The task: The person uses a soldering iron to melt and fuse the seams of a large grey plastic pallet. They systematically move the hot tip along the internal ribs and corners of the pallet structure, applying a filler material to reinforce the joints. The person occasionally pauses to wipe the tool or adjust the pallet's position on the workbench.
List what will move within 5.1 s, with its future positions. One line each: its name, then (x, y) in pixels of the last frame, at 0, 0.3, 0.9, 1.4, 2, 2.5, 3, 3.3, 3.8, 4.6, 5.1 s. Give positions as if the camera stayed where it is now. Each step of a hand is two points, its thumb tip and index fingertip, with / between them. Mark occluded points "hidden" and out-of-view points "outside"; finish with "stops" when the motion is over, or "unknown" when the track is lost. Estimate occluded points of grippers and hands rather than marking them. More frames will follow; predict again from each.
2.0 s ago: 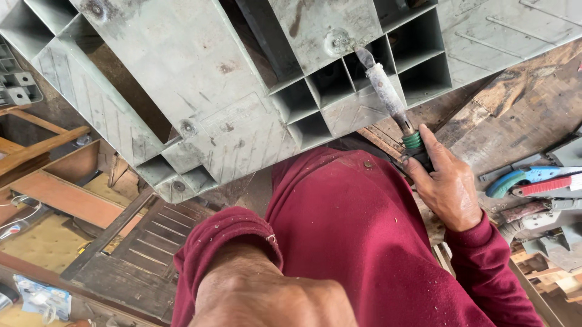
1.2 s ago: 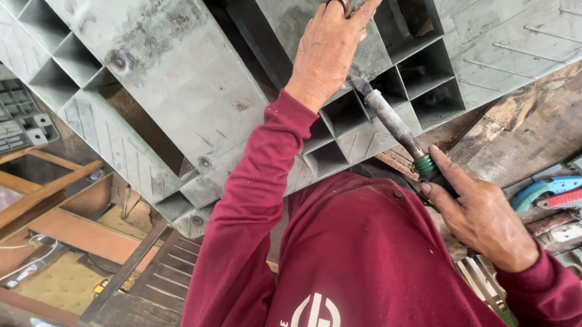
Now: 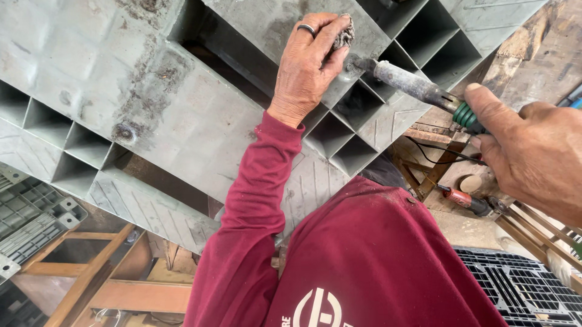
soldering iron with green collar: (450, 104) (455, 100) (453, 149) (437, 145) (433, 131) (434, 126) (438, 124) (427, 129) (437, 126) (402, 157) (392, 152)
small crumpled grey rag: (343, 36) (340, 38) (379, 43) (373, 80) (332, 32) (329, 31) (332, 29) (331, 31) (330, 30) (337, 32) (336, 33)
left hand: (344, 51)/(347, 21) (339, 53)/(344, 21) (378, 63)/(379, 42) (365, 84)/(364, 74) (346, 36)/(338, 24) (343, 36)/(334, 23) (344, 36)/(336, 23) (344, 35)/(334, 22) (345, 35)/(335, 22) (350, 38)/(341, 22) (349, 39)/(339, 24)
right hand: (475, 146)/(478, 96) (489, 143)/(486, 95) (456, 182)/(468, 144) (441, 179)/(454, 143) (443, 168)/(451, 126) (442, 164)/(450, 123) (446, 164)/(454, 122) (443, 163)/(449, 121) (448, 163)/(455, 121) (433, 180)/(395, 173) (417, 175)/(378, 161)

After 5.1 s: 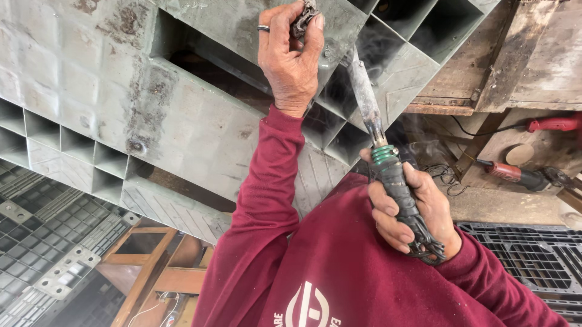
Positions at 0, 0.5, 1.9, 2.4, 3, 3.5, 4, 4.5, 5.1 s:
soldering iron with green collar: (380, 141) (417, 148) (435, 62) (412, 45) (352, 18) (337, 7) (318, 7) (258, 15) (258, 15)
small crumpled grey rag: (304, 17) (300, 18) (327, 43) (297, 58) (237, 34) (192, 16) (186, 23) (180, 30) (173, 25)
left hand: (320, 21)/(305, 6) (317, 21)/(302, 7) (344, 50)/(330, 32) (294, 60)/(282, 44) (216, 28)/outside (218, 29)/outside (232, 47)/(186, 3) (188, 24)/(156, 8) (181, 20)/(148, 3)
right hand: (409, 164)/(365, 151) (424, 185)/(430, 144) (449, 105)/(460, 53) (417, 91)/(423, 64) (358, 61)/(364, 37) (342, 48)/(349, 26) (327, 48)/(330, 14) (282, 52)/outside (277, 56)/outside

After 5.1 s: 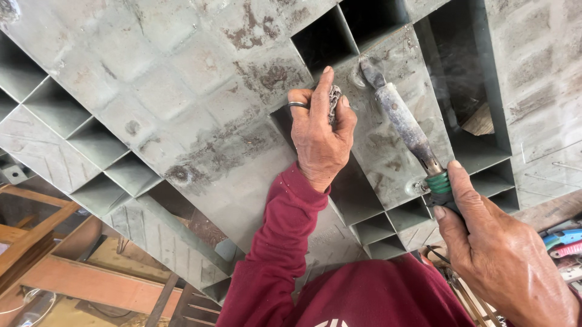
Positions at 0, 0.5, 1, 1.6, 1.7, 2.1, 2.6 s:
soldering iron with green collar: (433, 166) (450, 162) (473, 152) (466, 160) (468, 161) (438, 167) (449, 162)
small crumpled grey rag: (334, 101) (331, 100) (363, 72) (368, 87) (389, 145) (335, 69) (328, 68)
left hand: (342, 99)/(327, 69) (339, 99)/(323, 68) (363, 77)/(357, 61) (369, 101)/(367, 94) (377, 138)/(376, 132) (337, 73)/(326, 65) (333, 74)/(322, 66)
right hand: (438, 213)/(455, 162) (461, 209)/(472, 158) (475, 202)/(497, 154) (471, 205)/(487, 157) (474, 206)/(489, 157) (451, 211)/(458, 162) (463, 202)/(471, 159)

